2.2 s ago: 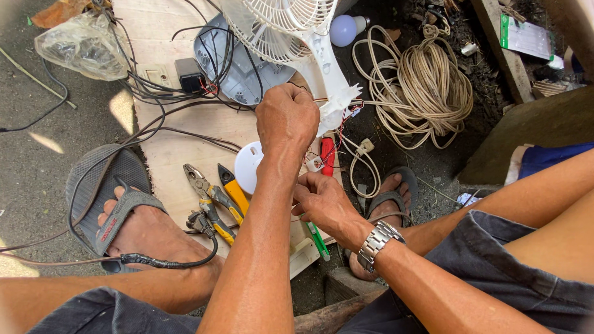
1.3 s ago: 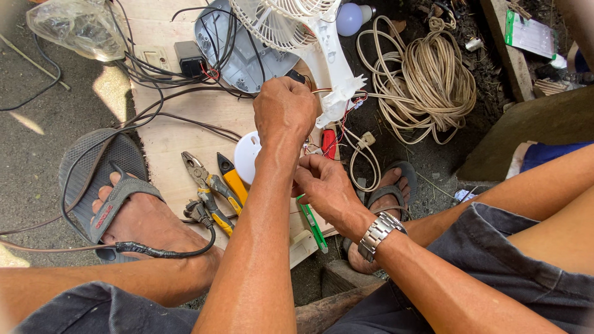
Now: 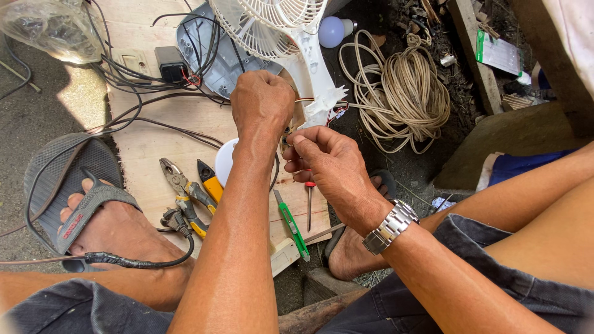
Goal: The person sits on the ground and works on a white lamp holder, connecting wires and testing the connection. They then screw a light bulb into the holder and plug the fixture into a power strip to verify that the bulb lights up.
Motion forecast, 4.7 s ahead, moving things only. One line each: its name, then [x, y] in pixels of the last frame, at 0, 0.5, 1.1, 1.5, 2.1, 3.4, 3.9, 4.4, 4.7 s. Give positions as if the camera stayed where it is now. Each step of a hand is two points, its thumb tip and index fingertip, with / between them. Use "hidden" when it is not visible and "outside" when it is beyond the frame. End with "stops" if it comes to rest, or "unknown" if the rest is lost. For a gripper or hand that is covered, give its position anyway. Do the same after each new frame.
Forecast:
left hand: [276, 86]/[287, 95] [282, 87]/[289, 92] [279, 81]/[284, 86] [278, 55]/[276, 61] outside outside outside outside outside
right hand: [296, 138]/[289, 144] [308, 141]/[298, 146] [322, 142]/[311, 147] [376, 125]/[350, 129] [547, 316]/[481, 299] outside outside outside outside

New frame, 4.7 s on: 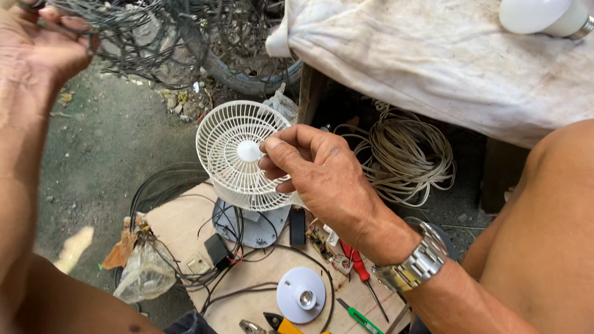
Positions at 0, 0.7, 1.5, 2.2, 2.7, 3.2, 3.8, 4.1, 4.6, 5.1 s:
tangled dark green string lights with plug: [130, 32] [22, 171] [98, 124] hidden hidden [101, 208] [50, 291] [51, 302] outside outside
left hand: [64, 29]/[68, 36] [66, 103]/[70, 110] [128, 53]/[131, 59] unknown
right hand: [269, 141]/[261, 153] [282, 212]/[275, 215] [277, 229]/[274, 230] [259, 244]/[256, 247] [300, 258]/[288, 257] outside/[316, 323] outside outside [293, 324]/[282, 319] [279, 315]/[261, 305]

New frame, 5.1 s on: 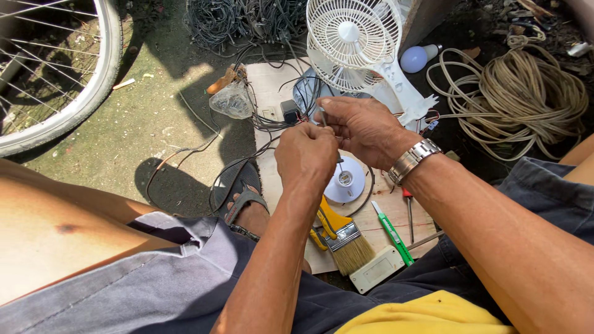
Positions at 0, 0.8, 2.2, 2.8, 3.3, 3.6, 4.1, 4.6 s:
tangled dark green string lights with plug: [218, 20] [227, 18] [243, 0] [234, 7] [227, 10] [226, 18] [225, 26] [228, 24]
left hand: [328, 130]/[328, 142] [310, 94]/[318, 105] [301, 55]/[303, 63] [299, 74]/[301, 77] [298, 78]/[301, 81] [293, 73]/[297, 80] [283, 68]/[290, 72] [288, 64]/[292, 68]
right hand: [327, 101]/[316, 102] [325, 113]/[318, 120] [328, 140]/[322, 137] [315, 133]/[310, 135] [317, 136]/[312, 141] [323, 134]/[316, 137] [330, 127]/[320, 124] [328, 129]/[317, 129]

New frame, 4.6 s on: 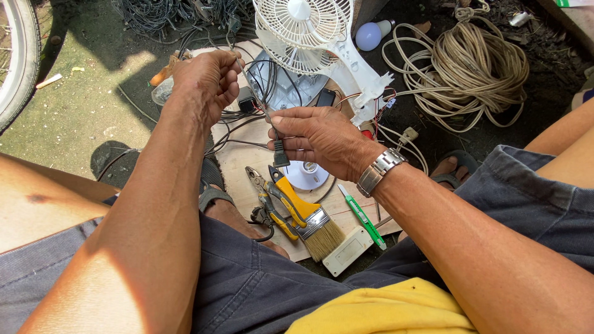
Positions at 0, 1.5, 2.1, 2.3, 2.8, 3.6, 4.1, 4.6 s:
tangled dark green string lights with plug: [153, 15] outside outside outside outside outside outside outside
left hand: [232, 56]/[237, 59] [233, 98]/[235, 107] [224, 60]/[234, 67] [229, 51]/[239, 57] [236, 3]/outside outside [125, 11]/[131, 14] [111, 63]/[129, 61]
right hand: [279, 118]/[271, 120] [264, 163]/[260, 159] [267, 130]/[263, 132] [271, 114]/[263, 117] [270, 60]/[260, 73] [274, 54]/[265, 67] [259, 67]/[249, 74] [239, 83]/[229, 79]

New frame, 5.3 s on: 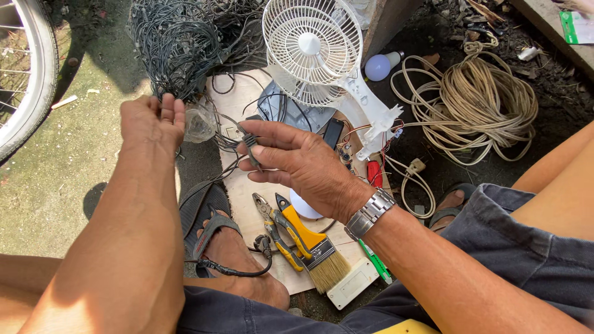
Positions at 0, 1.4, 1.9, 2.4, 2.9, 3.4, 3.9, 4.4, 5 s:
tangled dark green string lights with plug: [175, 48] [176, 7] outside outside [180, 2] [184, 29] [173, 56] [182, 72] [197, 67]
left hand: [147, 98]/[158, 97] [237, 69]/[232, 51] [215, 64]/[219, 49] [203, 52]/[198, 44] [140, 36]/[146, 38] [137, 69]/[149, 71] [212, 94]/[208, 112] [167, 54]/[170, 63] [256, 147]/[261, 151]
right hand: [257, 150]/[243, 128] [267, 137]/[258, 134] [262, 123]/[255, 122] [257, 121]/[248, 121] [263, 127]/[250, 119] [269, 113]/[247, 100] [270, 149]/[255, 136] [317, 170]/[305, 168] [307, 198]/[302, 197]

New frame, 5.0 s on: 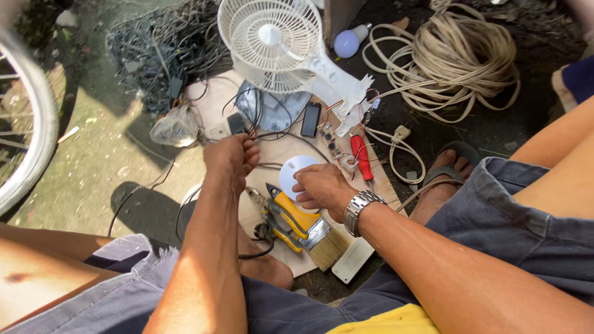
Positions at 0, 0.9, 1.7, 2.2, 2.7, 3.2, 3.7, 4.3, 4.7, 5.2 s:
white round lamp holder: [297, 179] [297, 179] [297, 179] [297, 179] [309, 171] [313, 165] stops
black power adapter with wires: [237, 124] [237, 124] [237, 124] [237, 124] [237, 124] [237, 124] [237, 124] [237, 124] [245, 114] [229, 88]
left hand: [243, 133]/[249, 137] [291, 141]/[298, 139] [266, 163]/[272, 162] [261, 164]/[267, 168] [295, 180]/[294, 162] [307, 172]/[307, 154] [306, 176]/[305, 156] [255, 148]/[261, 149] [242, 119]/[251, 123] [229, 97]/[240, 93]
right hand: [297, 176]/[294, 176] [341, 160]/[336, 157] [325, 169]/[321, 165] [340, 167]/[338, 165] [343, 164]/[338, 160] [337, 166]/[333, 162] [335, 168]/[333, 160] [334, 166]/[331, 160] [352, 146]/[355, 137] [374, 99]/[368, 109]

